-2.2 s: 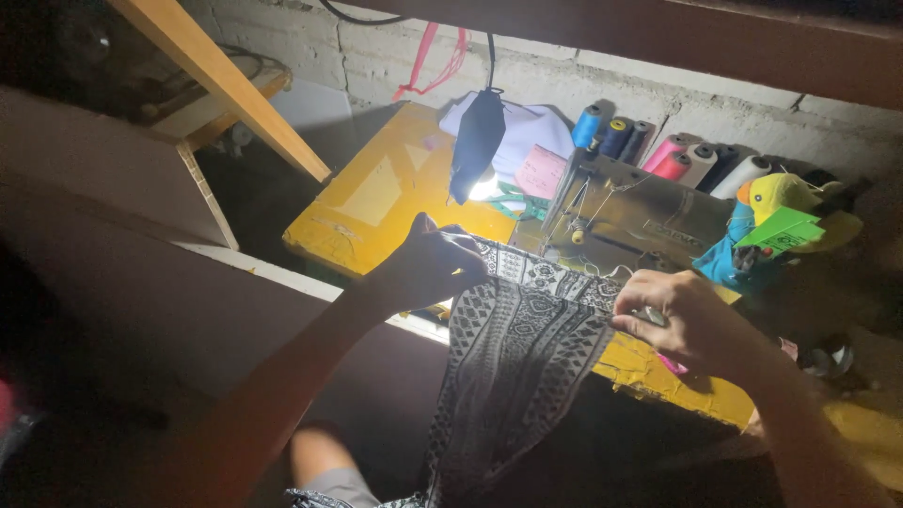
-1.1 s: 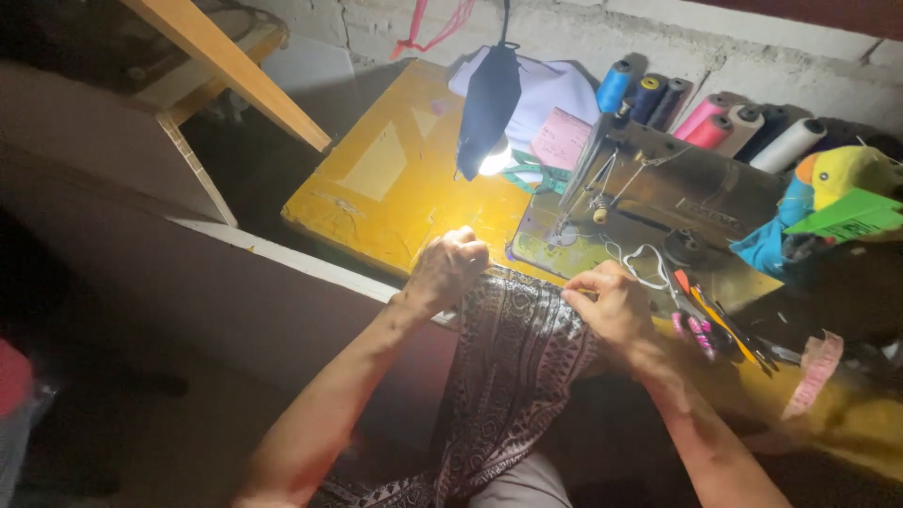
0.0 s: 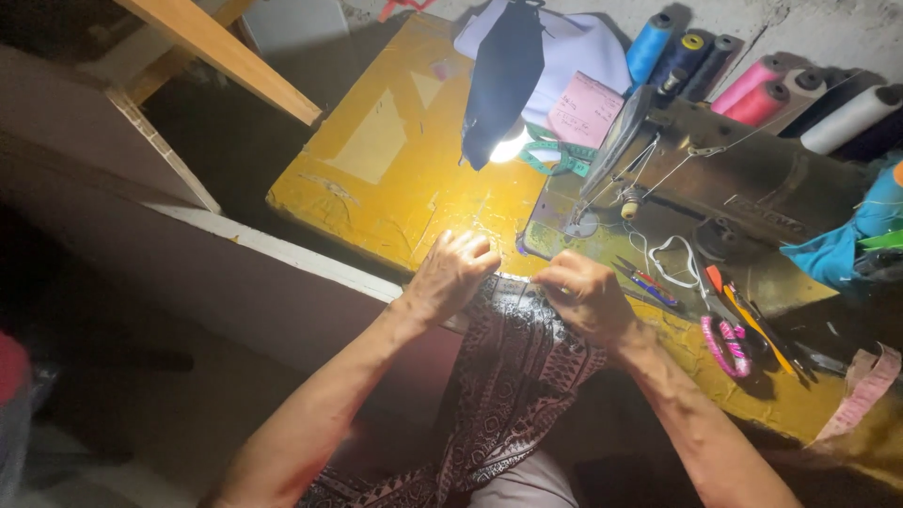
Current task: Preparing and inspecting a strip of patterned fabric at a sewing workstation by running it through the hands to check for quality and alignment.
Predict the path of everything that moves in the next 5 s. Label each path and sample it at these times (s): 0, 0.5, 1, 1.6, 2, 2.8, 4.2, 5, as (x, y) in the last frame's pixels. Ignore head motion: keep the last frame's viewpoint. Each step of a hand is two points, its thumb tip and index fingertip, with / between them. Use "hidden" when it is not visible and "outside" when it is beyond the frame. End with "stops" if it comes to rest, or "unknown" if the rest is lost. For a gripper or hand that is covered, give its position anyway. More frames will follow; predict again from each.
black and white patterned fabric: (514, 367) (513, 370) (507, 373) (509, 384) stops
left hand: (483, 266)/(490, 271) (485, 267)/(489, 277) (474, 295)/(469, 299) (507, 283)/(491, 277) (509, 284)/(502, 281) (507, 283)/(504, 283) (504, 286)/(503, 279) (511, 288)/(513, 283)
right hand: (542, 282)/(534, 284) (542, 292)/(534, 297) (551, 305)/(531, 301) (554, 310)/(535, 302) (555, 309)/(533, 302) (555, 308)/(531, 303) (536, 301)/(528, 290) (540, 282)/(525, 280)

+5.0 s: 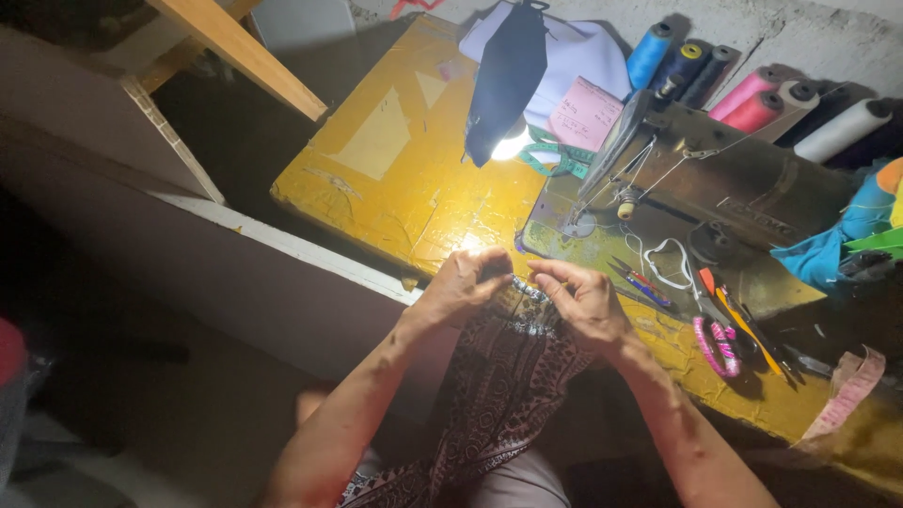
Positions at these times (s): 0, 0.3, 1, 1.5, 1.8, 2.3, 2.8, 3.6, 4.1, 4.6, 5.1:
left hand: (509, 283)/(510, 279) (505, 283)/(515, 276) (503, 273)/(522, 256) (509, 273)/(520, 266) (513, 268)/(522, 263) (513, 259)/(518, 256) (505, 257)/(506, 263) (501, 285)/(497, 292) (503, 302)/(520, 284) (497, 309)/(521, 283) (517, 275)/(513, 278)
right hand: (537, 278)/(522, 275) (530, 305)/(522, 314) (530, 303)/(532, 271) (541, 274)/(540, 275) (544, 277)/(546, 271) (553, 274)/(554, 262) (559, 284)/(548, 280) (563, 301)/(546, 297) (588, 318)/(535, 292) (582, 317)/(532, 297) (580, 317)/(529, 296)

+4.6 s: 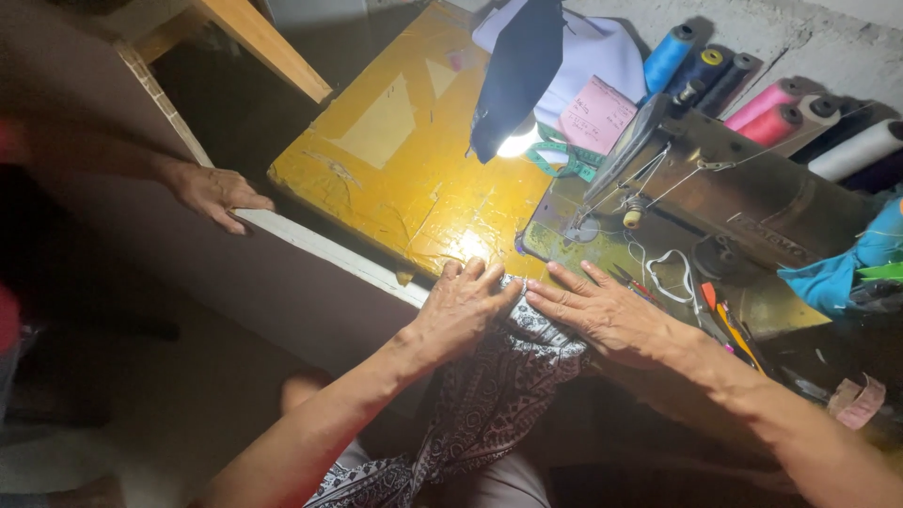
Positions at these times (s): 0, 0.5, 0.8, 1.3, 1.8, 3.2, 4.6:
black and white patterned fabric: (499, 384) (501, 384) (498, 386) (495, 392) (499, 393) (488, 431) (517, 411)
left hand: (492, 310)/(518, 285) (514, 276)/(510, 279) (505, 276)/(506, 274) (514, 283)/(518, 278) (544, 301)/(544, 279) (501, 302)/(502, 304) (469, 365)/(490, 345)
right hand: (578, 324)/(528, 300) (575, 324)/(525, 299) (537, 290)/(534, 278) (538, 308)/(539, 305) (550, 301)/(551, 302) (621, 354)/(604, 335) (629, 348)/(629, 334)

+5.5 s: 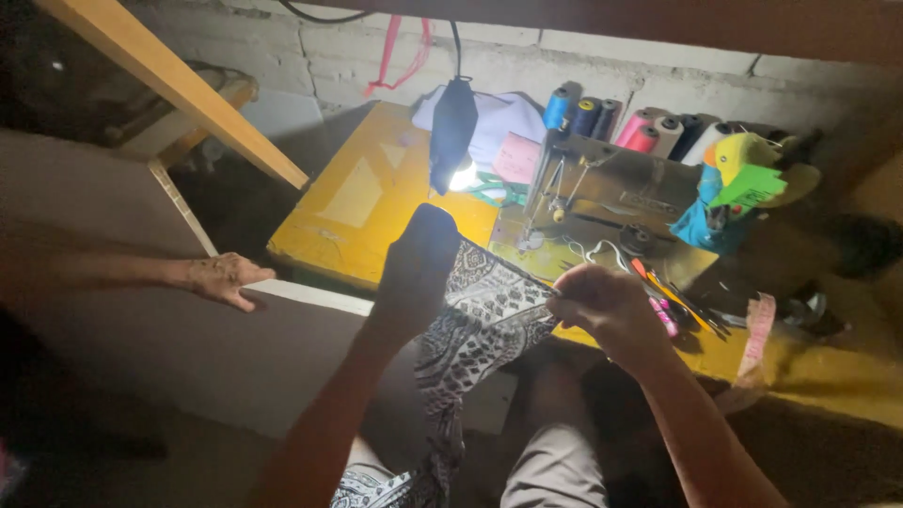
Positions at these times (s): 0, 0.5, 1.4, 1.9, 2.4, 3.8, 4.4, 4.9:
black and white patterned fabric: (473, 325) (469, 308) (475, 296) (486, 299) (487, 298) (485, 300) (488, 313) (493, 315)
left hand: (456, 243)/(456, 228) (466, 230)/(468, 226) (474, 205)/(479, 208) (485, 235)/(488, 232) (490, 228)/(495, 229) (490, 224)/(504, 233) (500, 241)/(498, 240) (502, 242)/(495, 243)
right hand: (554, 309)/(553, 293) (550, 255)/(540, 260) (521, 294)/(521, 274) (555, 269)/(552, 269) (552, 270)/(544, 265) (522, 255)/(521, 252) (540, 253)/(534, 250) (547, 260)/(537, 257)

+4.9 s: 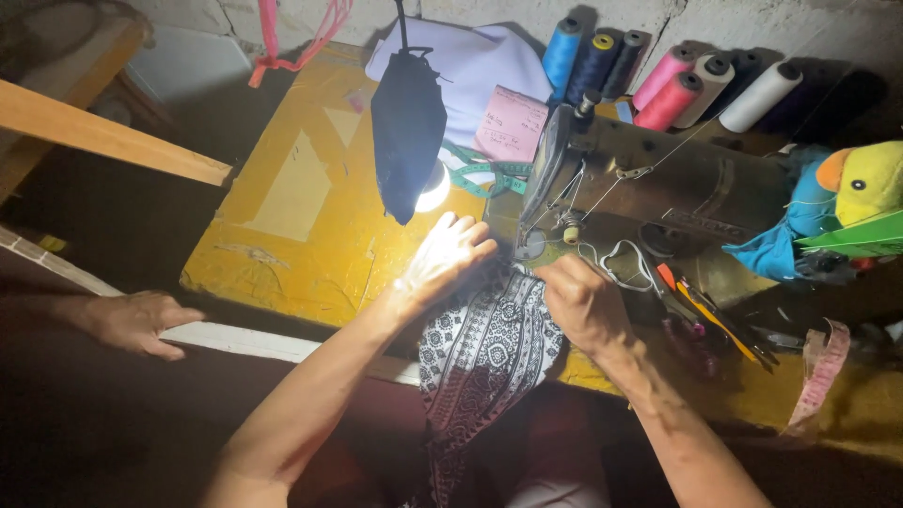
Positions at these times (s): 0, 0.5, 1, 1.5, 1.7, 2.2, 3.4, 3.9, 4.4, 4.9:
black and white patterned fabric: (483, 353) (482, 353) (483, 357) (484, 356) (484, 357) (491, 364) (480, 316) (478, 305) (472, 312) (472, 312)
left hand: (491, 253)/(482, 255) (490, 259)/(482, 262) (485, 265)/(485, 270) (485, 281)/(471, 278) (484, 275)/(476, 274) (483, 281)/(463, 272) (510, 223)/(511, 219) (469, 233)/(455, 212) (441, 437)/(398, 447) (430, 443)/(433, 431)
right hand: (551, 278)/(538, 275) (540, 294)/(529, 295) (540, 299)/(531, 302) (540, 303)/(522, 304) (540, 302)/(522, 306) (544, 311)/(521, 305) (552, 291)/(531, 273) (549, 295)/(532, 272) (553, 294)/(534, 273) (554, 301)/(532, 281)

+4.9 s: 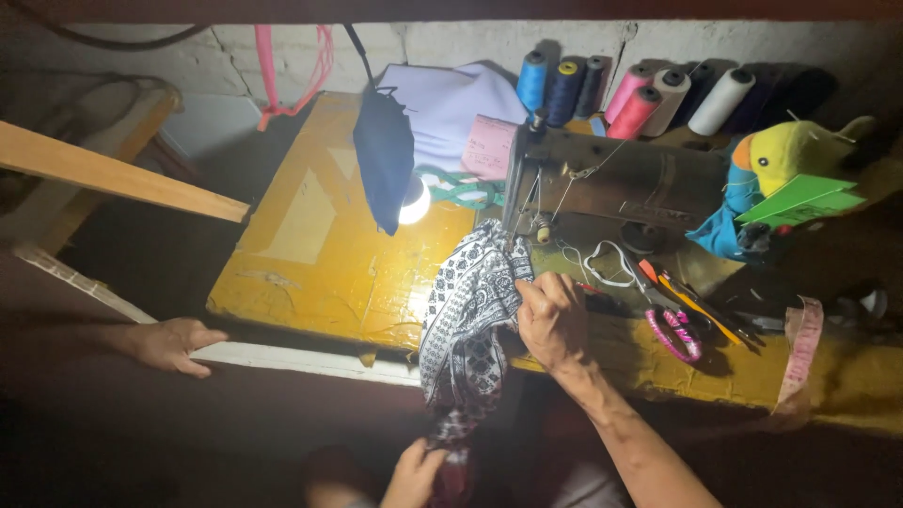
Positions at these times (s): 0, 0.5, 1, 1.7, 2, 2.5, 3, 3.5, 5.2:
black and white patterned fabric: (468, 317) (429, 284) (451, 287) (453, 302) (449, 303) (445, 304) (442, 302) (441, 302) (448, 296)
left hand: (439, 449)/(443, 438) (298, 252)/(286, 268) (487, 275)/(496, 265) (487, 236)/(482, 245) (485, 239)/(485, 245) (489, 233)/(483, 238) (486, 229)/(481, 238) (483, 238)/(482, 245) (482, 225)/(476, 220)
right hand: (539, 298)/(517, 281) (529, 300)/(517, 287) (528, 294)/(517, 286) (511, 266)/(514, 263) (512, 270)/(510, 272) (503, 278)/(513, 271) (507, 274)/(510, 263) (504, 269)/(498, 256) (504, 277)/(495, 257)

